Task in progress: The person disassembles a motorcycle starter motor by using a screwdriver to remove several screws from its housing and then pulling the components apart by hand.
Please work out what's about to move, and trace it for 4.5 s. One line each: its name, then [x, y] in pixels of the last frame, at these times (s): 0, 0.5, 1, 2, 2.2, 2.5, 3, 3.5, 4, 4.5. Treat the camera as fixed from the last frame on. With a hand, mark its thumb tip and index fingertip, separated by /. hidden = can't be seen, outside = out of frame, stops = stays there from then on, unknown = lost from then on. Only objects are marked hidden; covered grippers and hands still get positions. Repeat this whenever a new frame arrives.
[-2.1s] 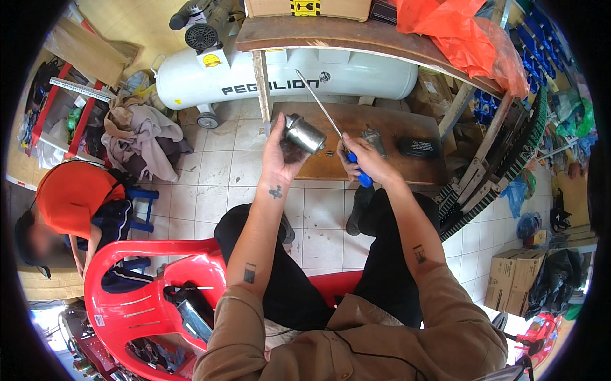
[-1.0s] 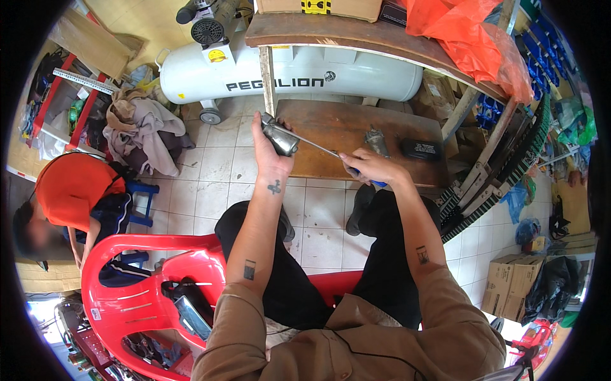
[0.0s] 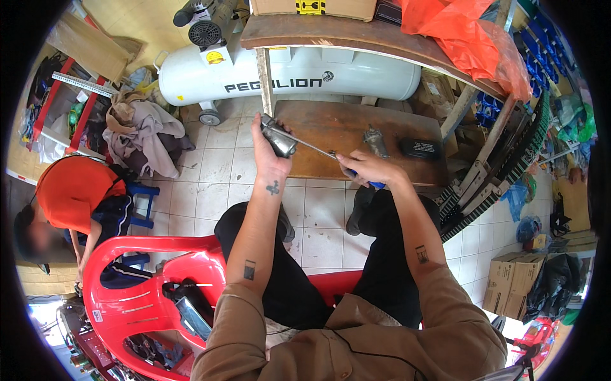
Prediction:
blue-handled screwdriver: [332, 156] [328, 164] [323, 162] [320, 159] [321, 160] [320, 160] [321, 162] [322, 166] [322, 163] [324, 161]
left hand: [256, 114]/[273, 121] [250, 114]/[266, 119] [249, 116]/[260, 120] [259, 116]/[266, 122] [263, 117]/[268, 121] [266, 117]/[271, 120] [270, 117]/[275, 122] stops
right hand: [337, 157]/[353, 174] [333, 162]/[349, 184] [323, 163]/[328, 177] [319, 159]/[322, 171] [318, 158]/[322, 170] [317, 165]/[320, 171] [316, 164]/[320, 171] [315, 159]/[318, 171] [315, 158]/[319, 162] [315, 156]/[316, 164]

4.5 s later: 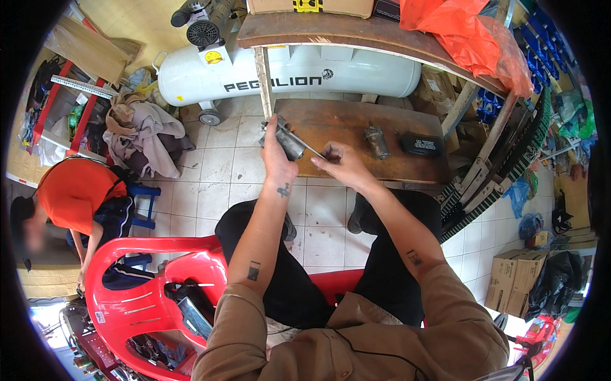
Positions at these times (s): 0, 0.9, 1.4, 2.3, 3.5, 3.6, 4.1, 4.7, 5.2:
blue-handled screwdriver: [325, 159] [332, 159] [334, 158] [333, 151] [355, 147] [356, 146] [359, 144] [336, 151] [341, 150]
metal cylindrical starter motor: [287, 139] [293, 136] [294, 136] [295, 135] [321, 151] [322, 151] [312, 148] [289, 140] [292, 139]
left hand: [272, 117]/[278, 122] [285, 117]/[290, 117] [289, 117]/[290, 119] [295, 120]/[291, 117] [327, 138]/[325, 137] [328, 138]/[325, 136] [306, 128]/[309, 129] [274, 120]/[281, 121] [275, 120]/[284, 120]
right hand: [316, 154]/[316, 162] [324, 150]/[322, 162] [324, 147]/[322, 156] [325, 148]/[324, 150] [331, 147]/[334, 141] [331, 147]/[335, 141] [332, 146]/[337, 142] [333, 162]/[338, 158] [335, 160]/[340, 154]

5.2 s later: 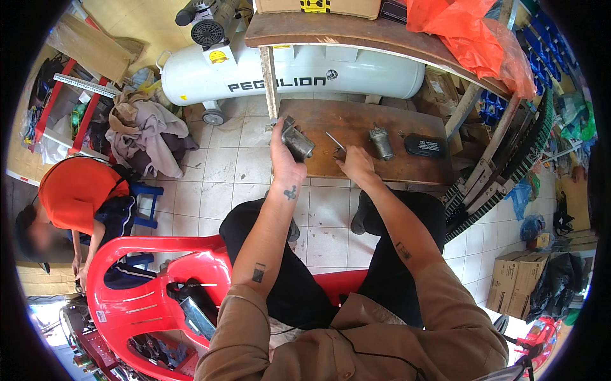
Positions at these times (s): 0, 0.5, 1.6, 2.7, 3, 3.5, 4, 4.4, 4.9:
blue-handled screwdriver: [345, 150] [345, 149] [390, 133] [385, 138] [384, 138] [385, 138] [395, 141] [375, 144] [355, 134]
metal cylindrical starter motor: [296, 140] [296, 141] [304, 141] [318, 147] [314, 145] [303, 140] [308, 142] [301, 147] hidden
metal cylindrical starter motor: [380, 143] [380, 143] [379, 139] [376, 138] [376, 138] [375, 138] [376, 126] [351, 137] [319, 141]
left hand: [279, 120]/[288, 121] [279, 121]/[289, 121] [310, 150]/[291, 132] [316, 157]/[306, 136] [316, 157]/[305, 141] [303, 151]/[291, 132] [306, 154]/[295, 133] [323, 128]/[338, 129] [292, 126]/[324, 121]
right hand: [338, 161]/[343, 155] [338, 160]/[345, 157] [374, 145]/[391, 137] [369, 150]/[387, 143] [370, 151]/[386, 144] [370, 151]/[386, 144] [366, 135]/[381, 133] [342, 147]/[350, 143] [348, 130]/[348, 134]

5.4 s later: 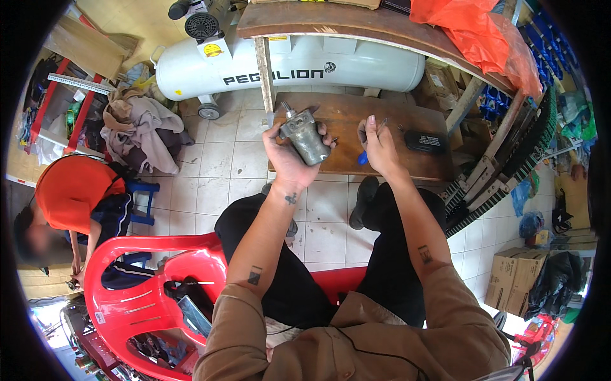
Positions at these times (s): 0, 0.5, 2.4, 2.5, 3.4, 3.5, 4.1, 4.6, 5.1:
blue-handled screwdriver: [374, 141] [368, 145] [337, 157] [337, 159] [334, 150] [334, 150] [336, 152] stops
metal cylindrical starter motor: [305, 136] [300, 132] [280, 128] [280, 127] [285, 130] [285, 130] [288, 132] stops
left hand: [274, 124]/[319, 106] [267, 121]/[310, 106] [247, 119]/[286, 100] [247, 119]/[287, 99] [253, 122]/[283, 108] [254, 121]/[284, 108] [262, 121]/[287, 113] [261, 122]/[285, 113] [265, 122]/[291, 113]
right hand: [369, 114]/[365, 140] [353, 140]/[360, 153] [338, 150]/[356, 175] [338, 151]/[356, 176] [331, 143]/[334, 159] [332, 144]/[334, 159] [329, 145]/[334, 159] [328, 150]/[334, 154] [328, 147]/[335, 151]

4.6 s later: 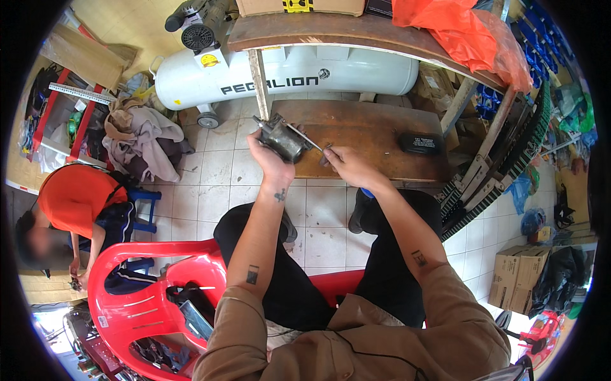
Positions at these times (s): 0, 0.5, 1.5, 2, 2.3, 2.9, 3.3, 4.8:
blue-handled screwdriver: [329, 156] [332, 158] [334, 154] [332, 157] [333, 163] [333, 163] [333, 160] [343, 160]
left hand: [255, 131]/[279, 121] [259, 130]/[284, 121] [263, 122]/[288, 115] [291, 122]/[292, 117] [292, 122]/[289, 119] [297, 125]/[292, 121] [295, 125]/[289, 121] [293, 125]/[287, 123]
right hand: [322, 155]/[328, 160] [321, 152]/[329, 157] [322, 148]/[326, 155] [321, 146]/[322, 156] [322, 145]/[319, 160] [320, 147]/[320, 158] [318, 151]/[320, 154] [325, 142]/[325, 153]

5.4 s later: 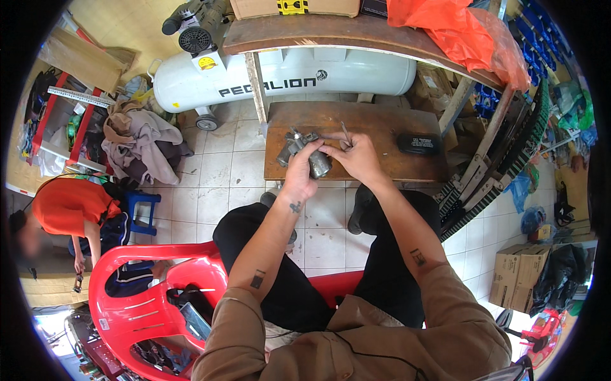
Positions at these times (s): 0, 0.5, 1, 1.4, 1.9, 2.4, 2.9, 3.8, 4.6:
blue-handled screwdriver: [352, 150] [355, 150] [355, 150] [357, 153] [355, 153] [354, 152] [374, 137] [378, 136] [361, 154]
metal cylindrical starter motor: [312, 155] [315, 155] [315, 155] [312, 151] [312, 150] [312, 149] [302, 150] [306, 147] [307, 142]
left hand: [317, 140]/[316, 139] [322, 139]/[322, 139] [323, 138]/[322, 139] [330, 142]/[320, 140] [332, 142]/[318, 138] [330, 142]/[318, 140] [318, 137]/[311, 138] [310, 130]/[304, 132] [308, 128]/[306, 129]
right hand: [322, 150]/[325, 139] [326, 146]/[332, 145] [325, 145]/[328, 145] [329, 148]/[331, 145] [330, 148]/[328, 148] [329, 148]/[331, 149] [363, 138]/[371, 138] [368, 133]/[378, 132] [362, 122]/[348, 126]

